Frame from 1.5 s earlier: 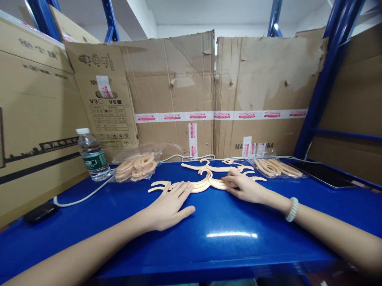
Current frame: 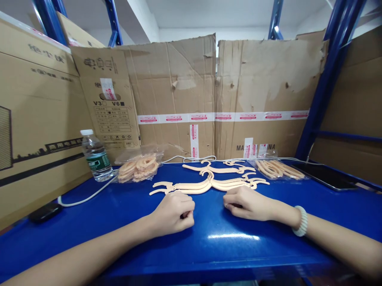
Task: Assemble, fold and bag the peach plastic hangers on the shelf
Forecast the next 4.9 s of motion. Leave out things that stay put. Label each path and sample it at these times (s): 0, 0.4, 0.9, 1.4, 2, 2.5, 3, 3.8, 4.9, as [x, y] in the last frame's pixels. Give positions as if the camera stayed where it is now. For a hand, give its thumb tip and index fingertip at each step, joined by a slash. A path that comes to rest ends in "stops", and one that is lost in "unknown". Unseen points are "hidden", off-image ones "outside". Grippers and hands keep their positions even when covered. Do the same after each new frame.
peach hanger end piece: [231, 164] [231, 164] [228, 162] [225, 158] [213, 171] [190, 188] [172, 175] [159, 168] [162, 172]
left hand: [188, 212]/[184, 217] [188, 210]/[180, 219] [197, 218]/[201, 214] [197, 218]/[202, 216] [203, 220]/[212, 206] [198, 190]/[195, 195] [184, 173]/[179, 180] [174, 173]/[171, 174] [177, 182]/[170, 180]
right hand: [229, 209]/[235, 214] [233, 160]/[240, 170] [229, 164]/[230, 162] [223, 158]/[227, 160] [212, 172]/[211, 163] [203, 182]/[203, 191] [226, 172]/[224, 173] [230, 171]/[229, 171] [230, 175]/[229, 174]

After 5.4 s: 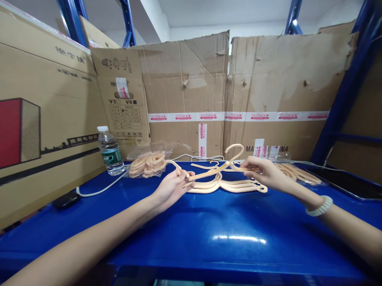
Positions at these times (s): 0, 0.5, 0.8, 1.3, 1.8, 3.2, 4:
peach folding hanger: [224, 166] [225, 166] [225, 168] [219, 174] [225, 166] [223, 155] [218, 181]
peach hanger end piece: [178, 168] [179, 168] [179, 168] [173, 169] [178, 166] [171, 168] [173, 180]
left hand: [190, 173]/[183, 176] [191, 174]/[184, 176] [190, 176]/[186, 178] [188, 177]/[182, 179] [189, 174]/[187, 176] [190, 176]/[188, 175] [213, 226]/[217, 208]
right hand: [243, 171]/[243, 171] [245, 171]/[244, 170] [244, 172]/[243, 173] [240, 177]/[238, 179] [246, 169]/[245, 170] [241, 170]/[241, 170] [245, 196]/[245, 196]

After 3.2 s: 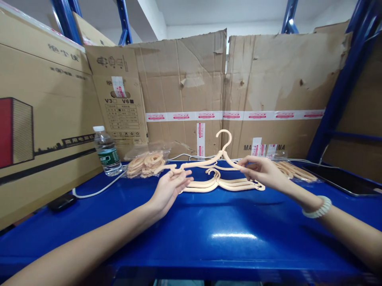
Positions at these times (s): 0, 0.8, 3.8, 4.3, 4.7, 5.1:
peach folding hanger: [221, 154] [218, 180] [217, 176] stops
peach hanger end piece: [169, 168] [171, 179] stops
peach hanger end piece: hidden [239, 161] [239, 161] [237, 161] [241, 158] [204, 184]
left hand: [188, 176]/[187, 175] [211, 225]/[216, 207] unknown
right hand: [239, 169]/[239, 169] [244, 194]/[243, 195] [241, 159]/[239, 159] [233, 162]/[232, 159] [236, 163]/[233, 161] [213, 203]/[213, 197]

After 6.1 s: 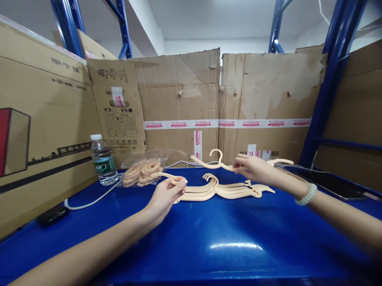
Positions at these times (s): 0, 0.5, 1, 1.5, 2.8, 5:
peach folding hanger: [220, 164] [222, 171] [222, 180] [221, 179] [220, 175] [210, 177]
peach hanger end piece: [168, 177] [171, 179] [174, 181] [174, 184] [168, 190] [171, 179]
stack of peach hangers: [214, 191] [214, 191] [214, 191] [214, 191] [214, 191] [211, 183]
left hand: [189, 182]/[185, 183] [183, 182]/[178, 185] [184, 187]/[180, 190] [186, 188]/[180, 192] [205, 225]/[203, 229] unknown
right hand: [236, 169]/[236, 171] [237, 181]/[233, 177] [238, 184]/[234, 182] [236, 186]/[232, 185] [234, 187]/[232, 185] [232, 195]/[224, 193]

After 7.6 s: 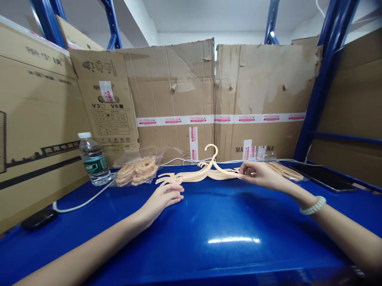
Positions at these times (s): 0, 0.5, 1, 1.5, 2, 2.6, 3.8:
peach folding hanger: [211, 164] [205, 174] [204, 175] [203, 172] [204, 211] [207, 202] [205, 209]
peach hanger end piece: [168, 180] [174, 190] [180, 191] [178, 186] [187, 191] [199, 184] [200, 196]
left hand: [182, 192]/[182, 188] [181, 197]/[183, 181] [186, 195]/[185, 188] [182, 189]/[181, 180] [191, 192]/[185, 176] [198, 207]/[198, 193] [194, 218]/[199, 203]
right hand: [241, 178]/[242, 177] [238, 186]/[233, 184] [242, 180]/[235, 181] [234, 180]/[228, 171] [223, 195]/[223, 184] [220, 209]/[206, 197] [221, 211]/[212, 207]

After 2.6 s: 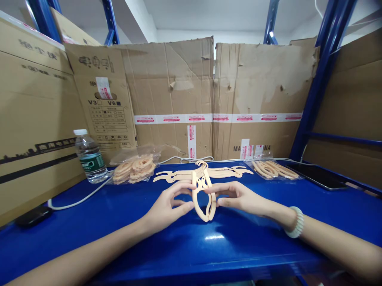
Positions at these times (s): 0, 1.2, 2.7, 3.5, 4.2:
peach hanger end piece: [196, 181] [197, 193] [197, 189] stops
left hand: [195, 203]/[195, 190] [191, 214]/[196, 200] [189, 207]/[194, 203] stops
right hand: [217, 206]/[204, 193] [217, 207]/[209, 204] [220, 206]/[210, 197] [220, 207]/[211, 199] [225, 188]/[218, 184]

